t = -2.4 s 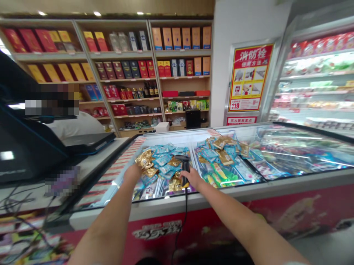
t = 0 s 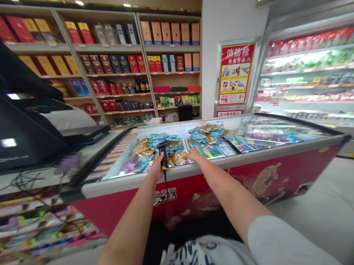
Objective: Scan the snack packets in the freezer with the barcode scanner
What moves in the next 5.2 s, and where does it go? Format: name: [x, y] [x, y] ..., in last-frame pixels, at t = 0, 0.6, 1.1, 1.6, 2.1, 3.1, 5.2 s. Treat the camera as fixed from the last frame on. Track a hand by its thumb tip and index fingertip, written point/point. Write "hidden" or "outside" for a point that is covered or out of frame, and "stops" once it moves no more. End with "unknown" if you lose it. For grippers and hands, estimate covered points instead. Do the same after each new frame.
gold snack packet: [183, 155] [185, 150] [186, 147] [187, 146] [189, 144] [208, 140] hidden
left hand: [164, 152]/[166, 155] [168, 153]/[169, 158] [173, 156]/[171, 160] [174, 157]/[172, 161] [174, 156]/[173, 160] [169, 155]/[169, 158] [166, 157]/[165, 161]

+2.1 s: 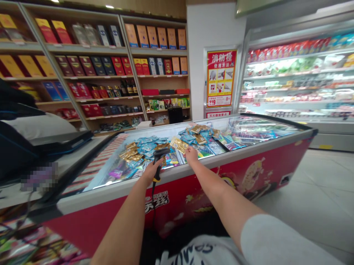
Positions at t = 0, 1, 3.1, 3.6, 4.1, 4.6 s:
black corded barcode scanner: [158, 160] [154, 160] [150, 163] stops
gold snack packet: [179, 146] [198, 141] hidden hidden hidden hidden
gold snack packet: hidden hidden [176, 148] [172, 148] [178, 144] [195, 143]
left hand: [164, 159]/[163, 163] [159, 158]/[159, 162] [156, 160]/[155, 165] stops
right hand: [186, 150]/[184, 150] [198, 144]/[199, 143] [181, 152]/[180, 148] [180, 153]/[177, 153] [184, 149]/[182, 147] [195, 143]/[193, 143]

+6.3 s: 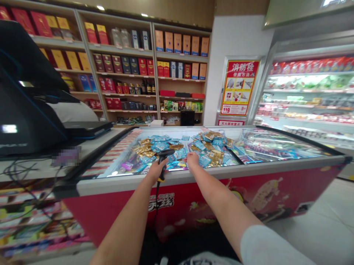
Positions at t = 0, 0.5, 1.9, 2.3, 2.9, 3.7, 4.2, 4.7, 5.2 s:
light blue snack packet: [181, 154] [183, 150] [198, 146] [200, 145] hidden hidden hidden hidden hidden
light blue snack packet: hidden hidden hidden hidden hidden [178, 157] [184, 149] stops
right hand: [188, 154]/[186, 153] [190, 153]/[190, 152] [201, 147]/[202, 145] unknown

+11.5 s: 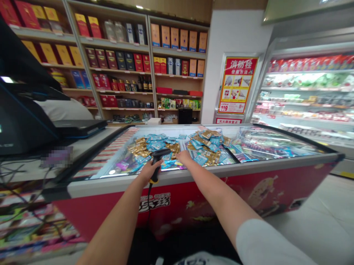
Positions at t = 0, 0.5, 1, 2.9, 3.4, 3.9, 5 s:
gold snack packet: [175, 155] hidden hidden [201, 138] [202, 136] [201, 138] hidden

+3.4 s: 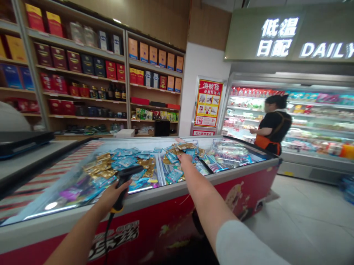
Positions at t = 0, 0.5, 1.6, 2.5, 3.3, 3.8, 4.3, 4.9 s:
black corded barcode scanner: [124, 182] [123, 182] [123, 184] [122, 184] [121, 183] [122, 183] [122, 183] [117, 184]
gold snack packet: hidden hidden [153, 170] [151, 165] [150, 167] [176, 151] [176, 149] hidden
right hand: [180, 152]/[181, 151] [180, 157]/[180, 156] [156, 173]/[159, 170] [159, 170]/[158, 167] [159, 170]/[158, 167] [179, 152]/[177, 151] [176, 152]/[176, 148] [155, 157]/[154, 151]

